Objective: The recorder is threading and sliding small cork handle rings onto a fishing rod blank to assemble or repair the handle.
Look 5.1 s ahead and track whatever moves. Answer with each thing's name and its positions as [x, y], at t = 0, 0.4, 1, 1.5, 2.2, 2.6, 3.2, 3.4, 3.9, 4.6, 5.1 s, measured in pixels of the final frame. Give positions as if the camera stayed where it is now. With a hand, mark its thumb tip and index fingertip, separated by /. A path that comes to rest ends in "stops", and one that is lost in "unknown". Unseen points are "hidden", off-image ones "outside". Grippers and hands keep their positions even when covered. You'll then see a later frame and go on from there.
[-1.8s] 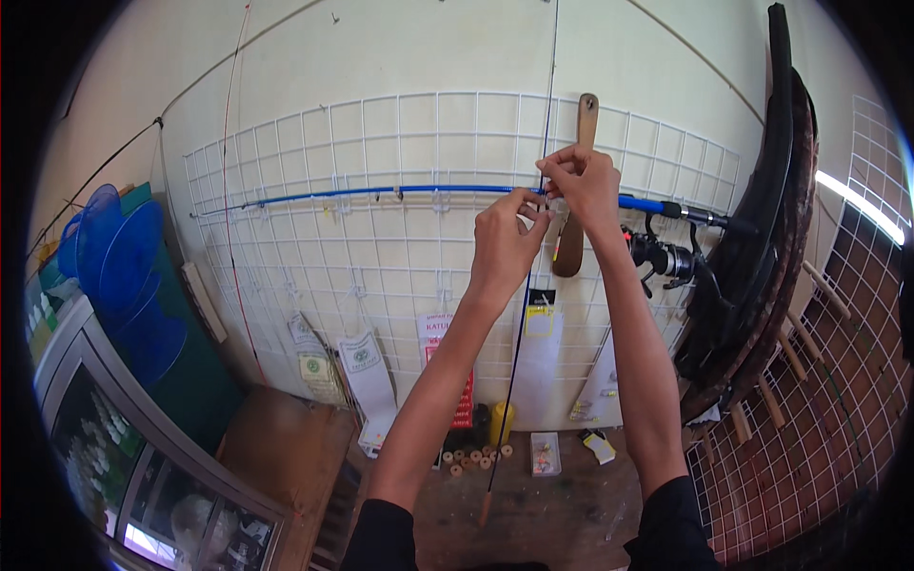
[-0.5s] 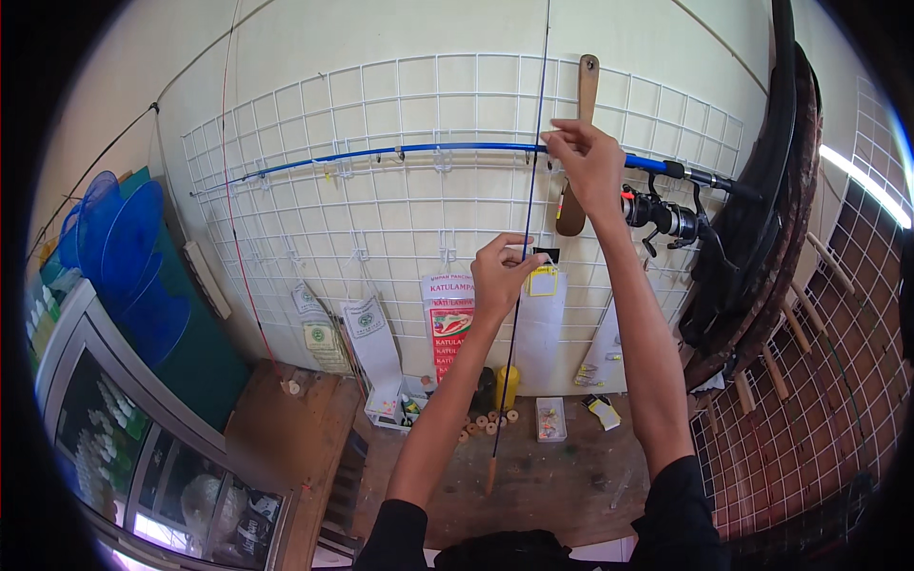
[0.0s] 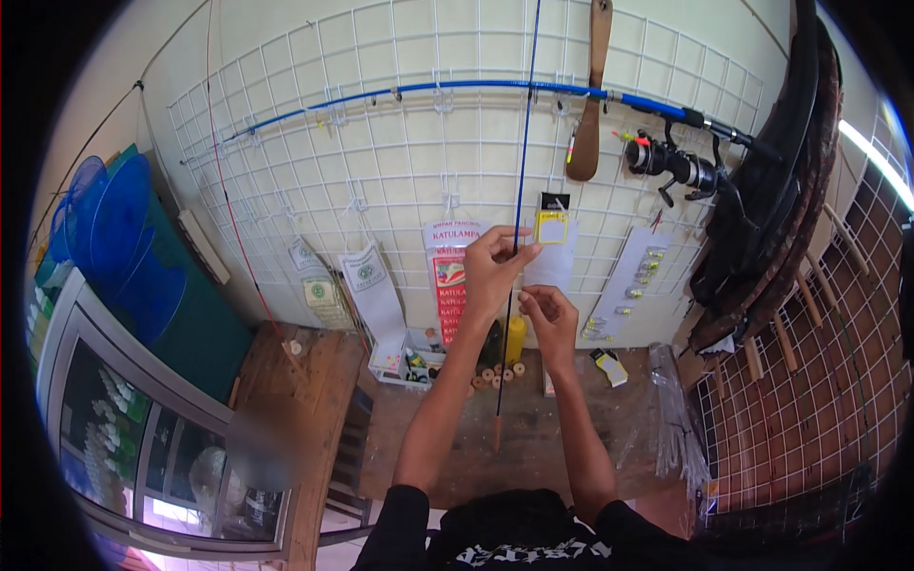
thin blue fishing rod with wooden handle: [518, 214] [511, 222] [531, 279] [529, 299] [530, 303] [527, 305] [523, 308] stops
small pale wooden spool: hidden hidden [411, 438] [411, 438] [411, 438] [411, 438] [411, 438] [411, 438] [413, 446] [382, 415] [395, 420]
left hand: [537, 250]/[526, 235] [528, 262]/[515, 244] [509, 339]/[500, 315] [493, 404]/[494, 403] [484, 425]/[484, 426] [484, 433]/[483, 434] [491, 444]/[490, 443] [481, 440]/[479, 439] [416, 453]/[408, 440] [376, 424]/[374, 417] [385, 426]/[386, 420]
right hand: [525, 294]/[525, 291] [502, 328]/[507, 320] [510, 363]/[512, 356] [512, 362]/[514, 356] [506, 385]/[513, 373] [500, 412]/[508, 412] [498, 426]/[502, 424] stops

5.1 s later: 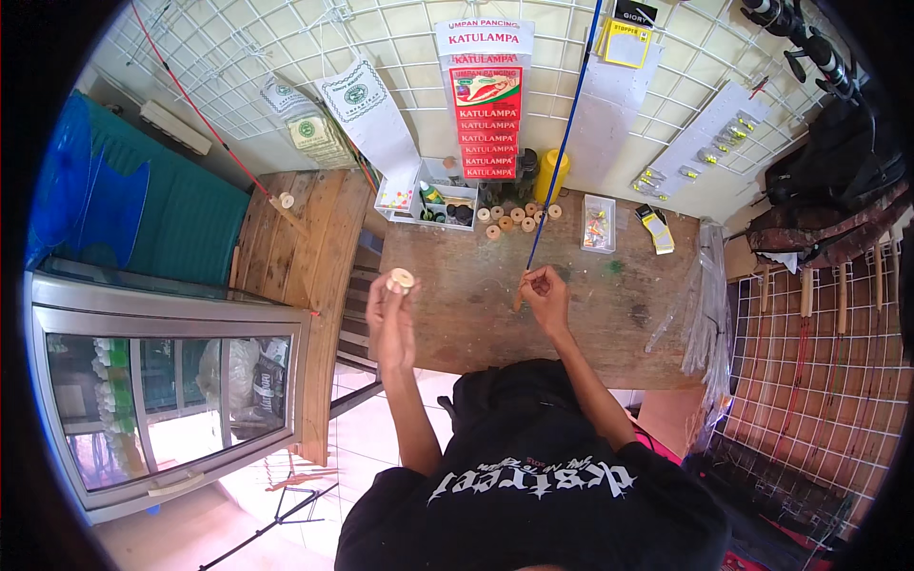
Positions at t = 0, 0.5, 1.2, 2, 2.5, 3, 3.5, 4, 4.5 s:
thin blue fishing rod with wooden handle: [566, 143] [569, 142] [575, 142] [589, 146] stops
small pale wooden spool: [401, 280] [475, 307] [493, 333] [463, 325] [436, 322] [418, 309] [460, 344] [452, 314] [475, 325]
left hand: [391, 284]/[394, 275] [469, 313]/[472, 297] [498, 335]/[485, 329] [459, 326]/[461, 325] [429, 323]/[437, 320] [411, 309]/[416, 306] [456, 344]/[456, 331] [444, 312]/[453, 315] [471, 323]/[475, 326]
right hand: [524, 285]/[528, 279] [527, 281]/[529, 279] [522, 293]/[529, 290] [491, 332]/[488, 327] [484, 325]/[485, 320] [478, 327]/[478, 325] [481, 311]/[480, 308] [475, 324]/[474, 321] [479, 319]/[478, 318]

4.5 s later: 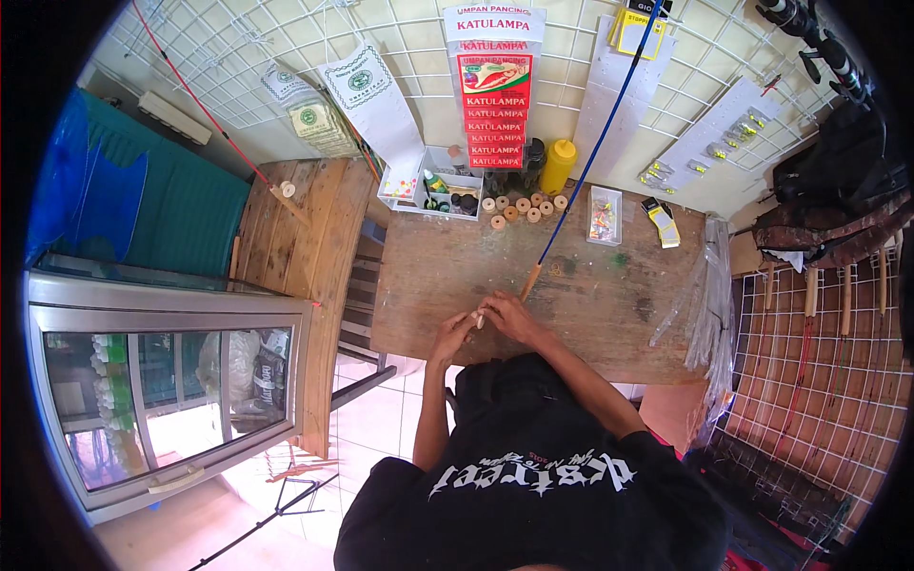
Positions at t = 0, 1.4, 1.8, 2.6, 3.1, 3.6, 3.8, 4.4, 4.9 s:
small pale wooden spool: [478, 317] [480, 298] [508, 304] [523, 274] [588, 289] [537, 338] [512, 325] [544, 246] [550, 317]
left hand: [474, 315]/[478, 317] [482, 294]/[475, 295] [497, 302]/[490, 295] [521, 282]/[519, 263] [510, 274]/[506, 254] [537, 339]/[538, 327] [512, 329]/[513, 316] [541, 251]/[538, 227] [510, 287]/[503, 273]
right hand: [483, 311]/[482, 309] [493, 316]/[488, 304] [542, 284]/[575, 262] [528, 272]/[522, 261] [578, 287]/[588, 278] [534, 350]/[543, 324] [523, 349]/[531, 320] [546, 250]/[549, 234] [550, 321]/[555, 305]

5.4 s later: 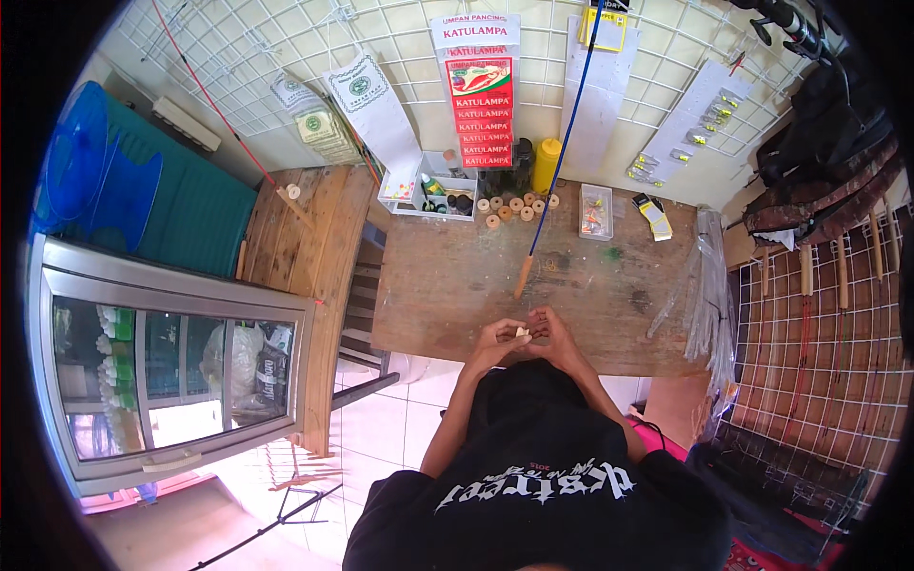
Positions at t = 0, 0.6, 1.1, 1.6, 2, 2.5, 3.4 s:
small pale wooden spool: [523, 334] [511, 348] [457, 334] [483, 334] [473, 325] [448, 282] [466, 270]
left hand: [528, 337]/[526, 325] [516, 354]/[514, 342] [452, 336]/[456, 328] [477, 335]/[478, 321] [477, 339]/[476, 314] [436, 286]/[445, 276] [463, 276]/[459, 265]
right hand: [525, 346]/[531, 317] [532, 338]/[526, 329] [533, 332]/[531, 324] [514, 336]/[493, 326] [499, 327]/[485, 320] [526, 310]/[519, 304] [535, 315]/[530, 305]

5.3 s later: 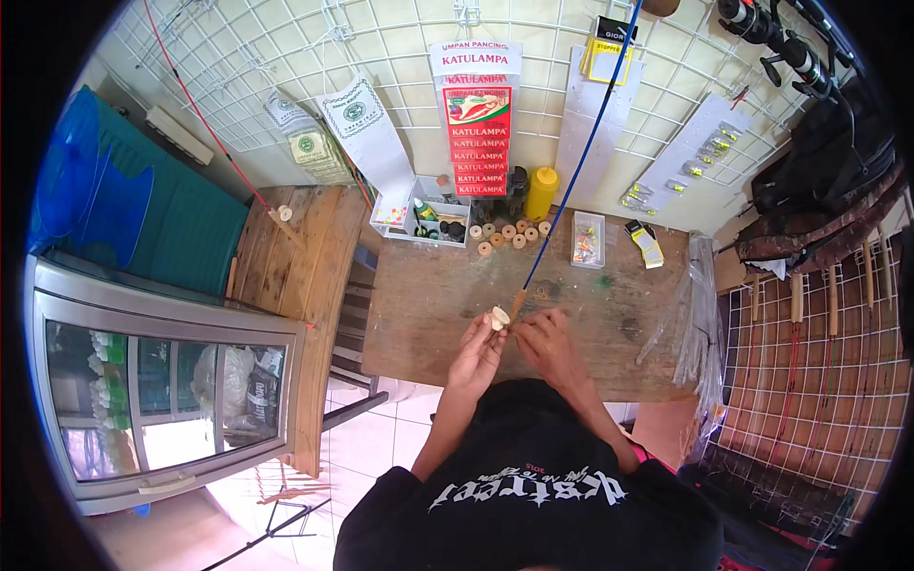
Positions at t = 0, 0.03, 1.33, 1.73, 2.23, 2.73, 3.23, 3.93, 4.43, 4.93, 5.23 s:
thin blue fishing rod with wooden handle: [587, 148] [587, 147] [585, 156] [586, 151] [592, 152] [610, 152] [595, 154] [563, 158] [557, 155] stops
small pale wooden spool: [498, 318] [499, 318] [502, 312] [509, 301] [509, 298] [513, 297] [513, 299] [507, 310] stops
left hand: [483, 322]/[492, 314] [485, 321]/[491, 314] [488, 316]/[497, 311] [496, 305]/[496, 303] [498, 298]/[498, 292] [508, 290]/[511, 285] [519, 310]/[509, 289] [514, 315]/[505, 297] [512, 317]/[507, 298] stops
right hand: [523, 337]/[520, 327] [522, 338]/[518, 328] [525, 324]/[516, 306] [523, 321]/[520, 306] [524, 323]/[519, 310] [543, 298]/[557, 278] [528, 294]/[525, 281] [522, 292]/[520, 282] [513, 311]/[518, 284] stops

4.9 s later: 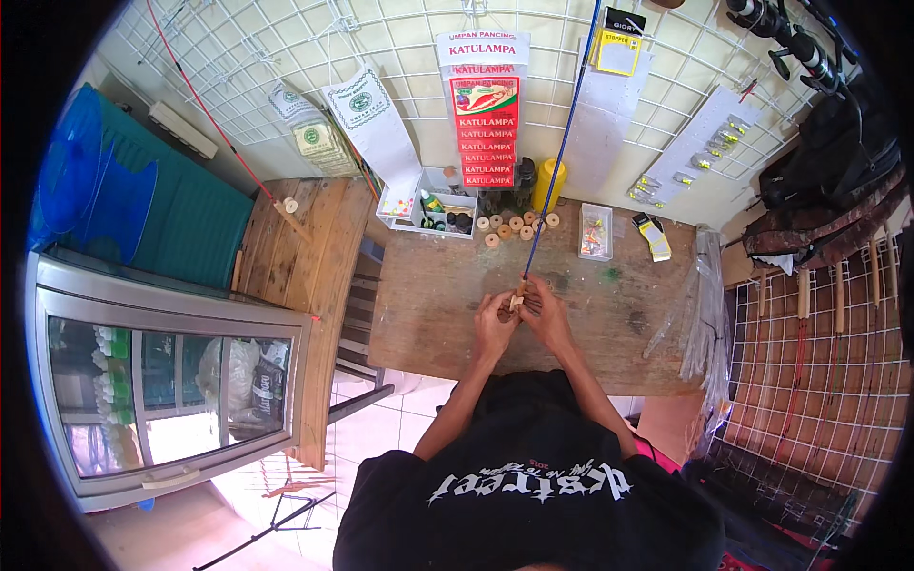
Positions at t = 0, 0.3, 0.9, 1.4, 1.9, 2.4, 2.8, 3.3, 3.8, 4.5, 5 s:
right hand: [519, 307]/[524, 274] [518, 308]/[523, 275] [524, 307]/[523, 275] [525, 309]/[524, 279] [527, 317]/[534, 290] [524, 314]/[530, 289] [525, 312]/[529, 291] [524, 311]/[528, 294] [545, 297]/[543, 287] [550, 294]/[556, 290] [560, 301]/[565, 291]

